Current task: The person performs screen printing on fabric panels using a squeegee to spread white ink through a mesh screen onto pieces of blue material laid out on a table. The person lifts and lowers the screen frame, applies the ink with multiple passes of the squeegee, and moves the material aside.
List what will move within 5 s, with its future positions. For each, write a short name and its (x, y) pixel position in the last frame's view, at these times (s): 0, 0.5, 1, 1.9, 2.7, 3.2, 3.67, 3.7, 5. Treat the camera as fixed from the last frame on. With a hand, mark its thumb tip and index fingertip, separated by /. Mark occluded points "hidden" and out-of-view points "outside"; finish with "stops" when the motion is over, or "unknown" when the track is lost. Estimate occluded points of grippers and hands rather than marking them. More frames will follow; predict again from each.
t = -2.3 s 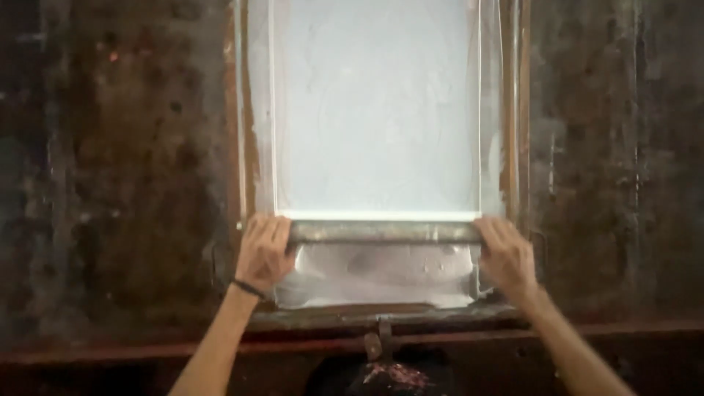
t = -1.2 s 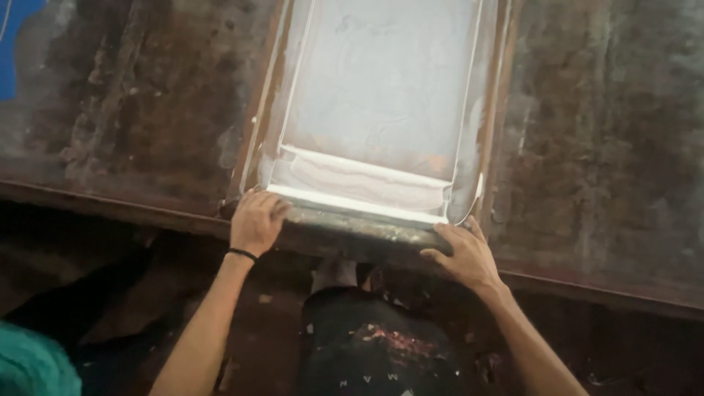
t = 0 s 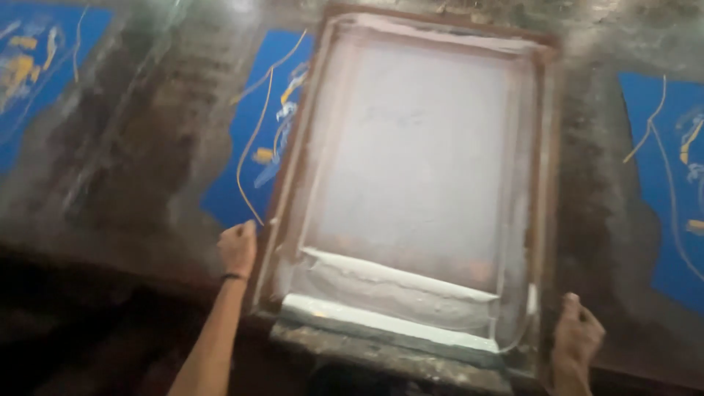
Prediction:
wooden screen printing frame: (416, 176) (428, 189) (384, 199) (393, 187) (396, 186) (398, 171) (393, 179) stops
ink-stained squeegee: (391, 350) (375, 344) (350, 360) (362, 350) (371, 358) (377, 338) (372, 340) (372, 340) (374, 285)
left hand: (248, 220)/(248, 233) (257, 224)/(259, 235) (228, 248)/(230, 261) (228, 239)/(227, 253) (248, 248)/(247, 256) (252, 232)/(249, 240) (278, 254)/(270, 252) (283, 260)/(276, 256) (288, 283)/(287, 263)
right hand: (571, 294)/(560, 305) (546, 298)/(541, 308) (532, 301)/(531, 315) (532, 294)/(534, 308) (537, 300)/(535, 309) (541, 281)/(542, 288) (496, 342)/(496, 327) (482, 357)/(484, 331) (468, 314)/(460, 291)

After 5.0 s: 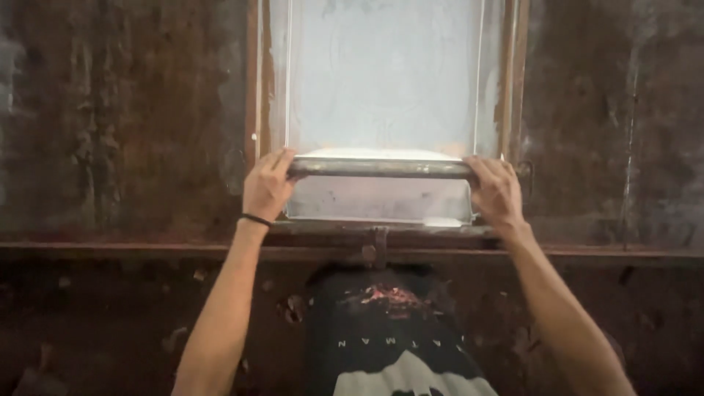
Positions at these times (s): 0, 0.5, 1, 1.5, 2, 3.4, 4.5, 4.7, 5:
ink-stained squeegee: (382, 167) (389, 154) (392, 138) (405, 90) outside outside (380, 180) (377, 157) (382, 224)
left hand: (296, 175)/(292, 154) (306, 168)/(300, 153) (301, 153)/(301, 131) (306, 85)/(312, 68) outside outside (283, 183)/(280, 157) (273, 176)/(273, 157) (289, 239)/(286, 217)
right hand: (473, 182)/(466, 161) (484, 177)/(473, 153) (487, 160)/(476, 137) (506, 112)/(496, 87) outside outside (477, 200)/(470, 173) (480, 185)/(470, 163) (477, 239)/(467, 215)

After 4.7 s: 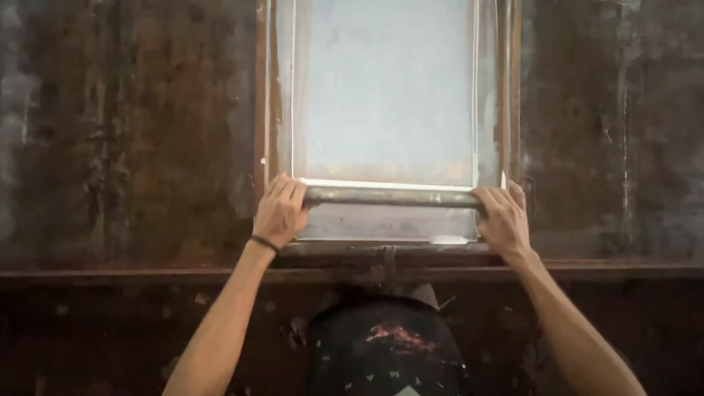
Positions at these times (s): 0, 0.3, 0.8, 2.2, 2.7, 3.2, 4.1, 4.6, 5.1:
wooden screen printing frame: (387, 88) (387, 88) (387, 88) (388, 101) (404, 79) (416, 81) (390, 104) (394, 105) (399, 86)
ink-stained squeegee: (391, 196) (396, 258) (402, 264) (380, 248) (394, 238) (396, 233) (380, 230) (379, 228) (383, 234)
left hand: (301, 212)/(301, 196) (312, 269)/(311, 247) (340, 269)/(318, 258) (246, 170)/(245, 179) (240, 150)/(242, 165) (254, 140)/(256, 158) (241, 154)/(242, 166) (243, 145)/(242, 164) (256, 157)/(253, 168)
right hand: (485, 221)/(475, 201) (488, 272)/(476, 249) (490, 263)/(490, 247) (524, 186)/(522, 203) (544, 176)/(546, 193) unknown

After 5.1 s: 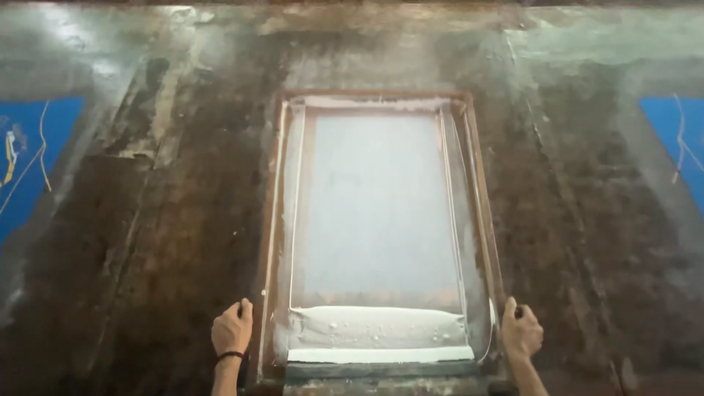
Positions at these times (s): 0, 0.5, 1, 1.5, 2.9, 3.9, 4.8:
wooden screen printing frame: (377, 220) (376, 219) (384, 238) (378, 229) stops
ink-stained squeegee: (381, 371) (384, 376) (390, 387) (381, 369) (398, 312) (381, 101) (399, 352)
left hand: (245, 300)/(242, 309) (243, 312)/(243, 319) (245, 306)/(242, 318) outside/(294, 375) (314, 338)/(312, 321) (300, 117)/(301, 110) (296, 358)/(300, 336)
right hand: (510, 299)/(515, 308) (516, 301)/(518, 307) (520, 314)/(527, 313) (475, 392)/(456, 370) (493, 329)/(478, 309) (459, 110)/(452, 95) (505, 362)/(489, 339)

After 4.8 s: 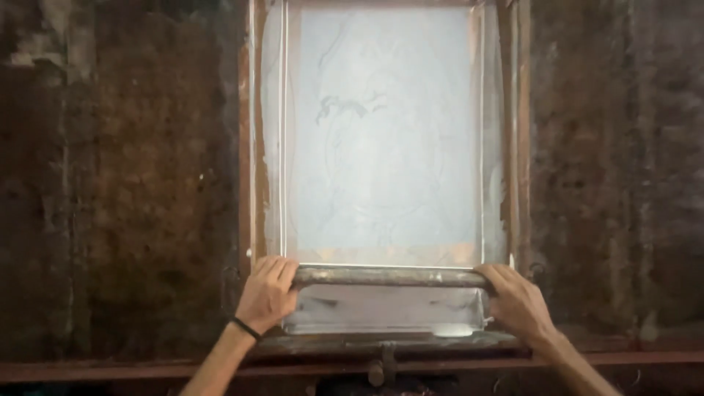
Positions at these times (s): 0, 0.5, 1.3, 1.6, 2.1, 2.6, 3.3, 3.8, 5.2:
wooden screen printing frame: (385, 154) (385, 154) (385, 154) (385, 154) (385, 154) (385, 154) (382, 171) (377, 170) (368, 186)
ink-stained squeegee: (391, 276) (364, 11) (379, 222) (375, 258) (369, 299) (380, 321) (378, 324) (376, 322) (381, 306)
left hand: (290, 281)/(294, 261) (259, 29)/(256, 14) (285, 233)/(285, 211) (283, 274)/(283, 253) (281, 314)/(277, 292) (275, 303)/(271, 301) (225, 239)/(222, 247) (210, 233)/(214, 251) (202, 228)/(212, 248)
right hand: (492, 285)/(480, 265) (470, 30)/(463, 8) (475, 229)/(466, 212) (475, 274)/(462, 255) (471, 311)/(454, 287) (484, 313)/(490, 291) (523, 242)/(528, 248) (543, 232)/(536, 248) (545, 215)/(540, 228)

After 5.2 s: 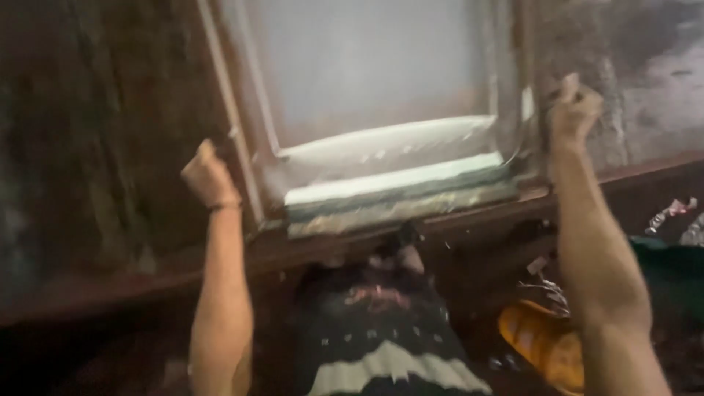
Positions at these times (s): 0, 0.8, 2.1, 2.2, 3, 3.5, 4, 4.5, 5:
wooden screen printing frame: (374, 66) (366, 27) (369, 46) stops
ink-stained squeegee: (399, 198) (392, 206) (397, 184) (397, 166) (407, 202) (394, 161) outside outside (391, 119)
left hand: (204, 144)/(220, 163) (225, 165)/(231, 178) (313, 206)/(304, 192) (308, 195)/(298, 189) (325, 233)/(318, 212) (312, 194)/(302, 167) outside outside (304, 135)/(287, 110)
right hand: (570, 78)/(563, 95) (531, 96)/(526, 111) (488, 173)/(481, 151) (497, 169)/(483, 146) (511, 201)/(497, 176) (498, 152)/(483, 128) outside outside (504, 100)/(486, 81)

